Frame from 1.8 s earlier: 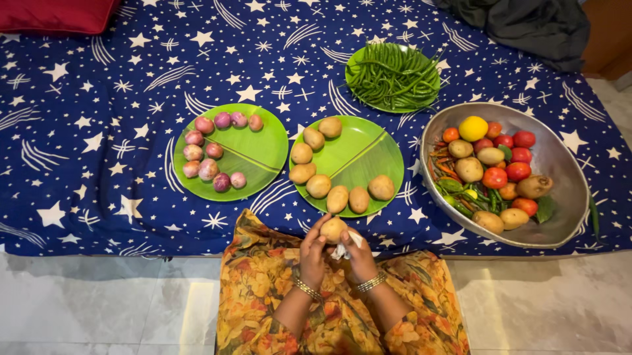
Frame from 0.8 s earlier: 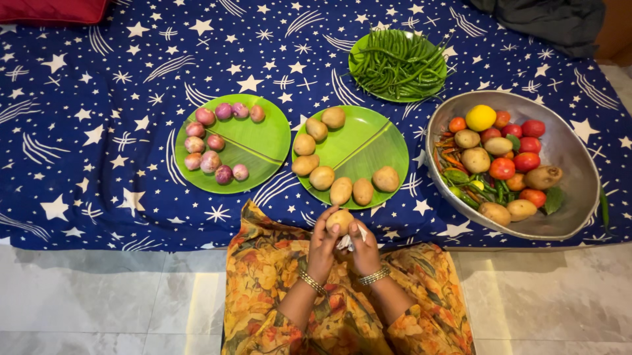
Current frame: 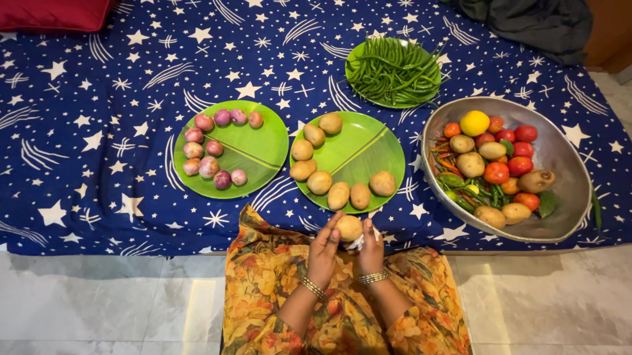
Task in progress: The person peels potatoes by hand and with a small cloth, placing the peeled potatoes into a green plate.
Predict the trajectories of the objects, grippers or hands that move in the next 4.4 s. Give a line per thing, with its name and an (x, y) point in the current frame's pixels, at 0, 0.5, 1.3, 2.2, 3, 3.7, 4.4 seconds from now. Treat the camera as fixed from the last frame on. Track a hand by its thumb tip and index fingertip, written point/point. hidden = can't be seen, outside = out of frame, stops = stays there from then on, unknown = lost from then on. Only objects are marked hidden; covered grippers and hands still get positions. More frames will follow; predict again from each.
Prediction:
light brown potato: (348, 228) (340, 224) (355, 234) (345, 230) (350, 230) (335, 228) (335, 230)
small white cloth: (358, 242) (357, 235) hidden (354, 245) (357, 247) (341, 243) (340, 245)
left hand: (337, 229)/(342, 213) (344, 233)/(336, 208) (368, 247)/(351, 216) (344, 233)/(338, 214) (349, 236)/(344, 216) (326, 226)/(331, 217) (323, 223)/(327, 219)
right hand: (370, 220)/(352, 224) (352, 230)/(345, 216) (366, 218)/(356, 219) (357, 229)/(343, 212) (361, 235)/(345, 210) (337, 245)/(334, 210) (344, 235)/(336, 215)

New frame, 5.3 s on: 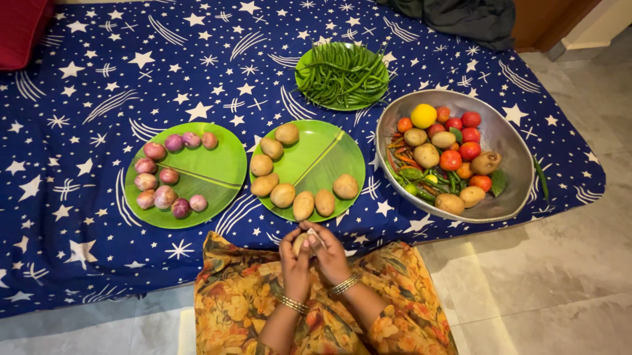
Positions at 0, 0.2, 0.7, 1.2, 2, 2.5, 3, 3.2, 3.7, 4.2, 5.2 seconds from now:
light brown potato: (301, 244) (309, 242) (316, 259) (303, 251) (315, 235) (323, 240) (321, 238) (320, 238) (312, 237) (307, 239) (319, 233)
small white cloth: (313, 235) (314, 236) (315, 238) (313, 245) (324, 256) (327, 254) (331, 252) (330, 250) (327, 250) (324, 244) (328, 250)
left hand: (304, 240)/(299, 231) (304, 242)/(306, 238) (301, 243)/(315, 245) (288, 238)/(295, 240) (318, 246)/(310, 227) (321, 250)/(314, 230) (312, 245)/(312, 229) (309, 242)/(311, 229) (314, 244)/(309, 230) (308, 247)/(305, 235) (320, 247)/(309, 234)
right hand: (311, 236)/(304, 223) (309, 238)/(305, 226) (320, 231)/(301, 235) (307, 244)/(299, 246) (323, 231)/(314, 228) (338, 221)/(326, 232) (338, 221)/(327, 231) (337, 222)/(325, 228) (328, 226)/(319, 227) (319, 232)/(313, 231) (336, 223)/(318, 225)

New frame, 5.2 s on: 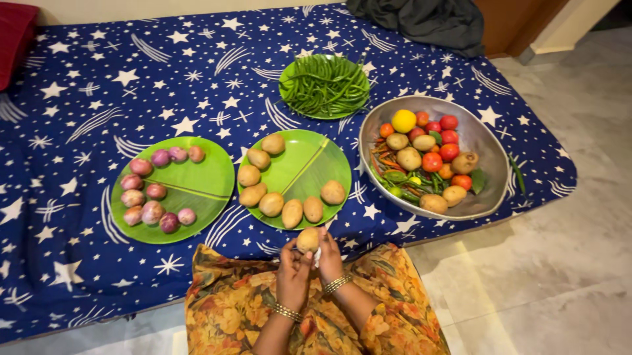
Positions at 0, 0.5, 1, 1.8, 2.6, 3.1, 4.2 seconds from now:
light brown potato: (308, 240) (311, 244) (311, 242) (323, 244) (309, 248) (312, 249) (323, 254)
small white cloth: (318, 255) (324, 236) (322, 254) (328, 259) (326, 261) (325, 263) hidden
left hand: (310, 253)/(299, 241) (309, 258)/(304, 244) (304, 256)/(302, 240) (303, 250)/(312, 253) (307, 252)/(301, 240) (303, 253)/(304, 237) (314, 265)/(310, 263)
right hand: (325, 229)/(308, 232) (311, 237)/(312, 233) (320, 226)/(311, 229) (334, 224)/(322, 232) (317, 231)/(308, 238) (323, 230)/(311, 237) (319, 246)/(316, 249)

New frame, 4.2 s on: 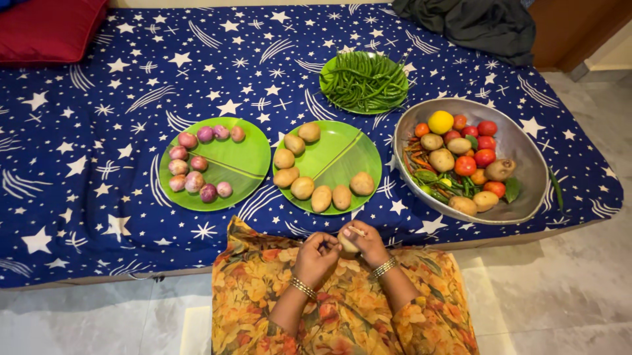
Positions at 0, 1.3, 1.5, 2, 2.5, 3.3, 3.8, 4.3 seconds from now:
small white cloth: hidden hidden (354, 247) (352, 242) (350, 237) (365, 231) hidden hidden
left hand: (340, 247)/(336, 245) (352, 250)/(334, 224) (349, 248)/(332, 223) (338, 239)/(336, 240) (331, 238)/(342, 253) (357, 254)/(345, 256) (354, 249)/(346, 252) (331, 236)/(344, 244)
right hand: (346, 231)/(342, 234) (356, 218)/(345, 227) (356, 219)/(342, 223) (347, 228)/(336, 218) (339, 233)/(337, 230) (357, 224)/(356, 228) (362, 221)/(357, 230) (350, 232)/(343, 224)

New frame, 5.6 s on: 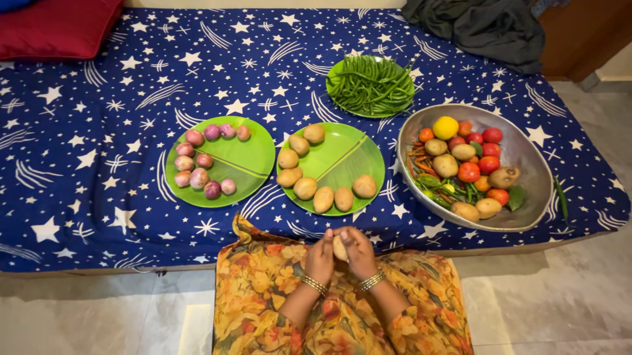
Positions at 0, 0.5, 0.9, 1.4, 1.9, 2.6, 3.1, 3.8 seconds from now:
light brown potato: (340, 248) (348, 238) (349, 236) (346, 238) (344, 240) (342, 243) (333, 242) (370, 206)
small white cloth: hidden hidden hidden (365, 231) (363, 233) (356, 249) (350, 261) (384, 227)
left hand: (330, 232)/(335, 239) (352, 248)/(352, 244) (351, 243)/(345, 252) (351, 254)/(347, 247) (348, 256)/(353, 251) (363, 254)/(351, 232) (323, 228)/(339, 231) (330, 230)/(324, 220)
right hand: (342, 232)/(334, 235) (368, 222)/(352, 231) (366, 223)/(358, 230) (357, 226)/(357, 230) (354, 231)/(354, 233) (361, 223)/(362, 237) (343, 234)/(333, 236) (384, 202)/(386, 185)

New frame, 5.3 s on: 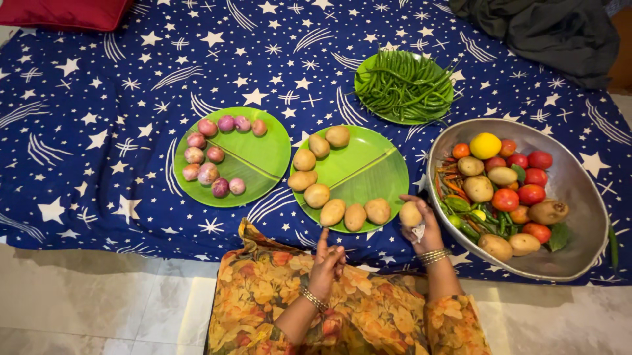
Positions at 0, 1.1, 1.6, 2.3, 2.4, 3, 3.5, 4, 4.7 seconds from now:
light brown potato: (411, 214) (386, 193) (365, 226) stops
small white cloth: (419, 232) hidden (411, 223) (378, 243) (364, 253) (346, 272) (455, 327) (495, 338) (489, 234)
green plate of potatoes: (350, 178) (343, 181) (343, 181) (353, 191) stops
left hand: (341, 247)/(326, 228) (341, 252)/(326, 232) (329, 243)/(314, 225) (325, 247)/(311, 226) (322, 247)/(310, 227) (289, 247)/(305, 226) (291, 262)/(309, 249) (303, 259)/(308, 252) (318, 259)/(325, 249)
right hand: (421, 201)/(402, 198) (391, 221)/(383, 193) (402, 210)/(403, 201) (386, 227)/(380, 225) (373, 234)/(367, 235) (344, 245)/(340, 252) (450, 327)/(459, 315) (497, 325)/(505, 326) (486, 242)/(499, 236)

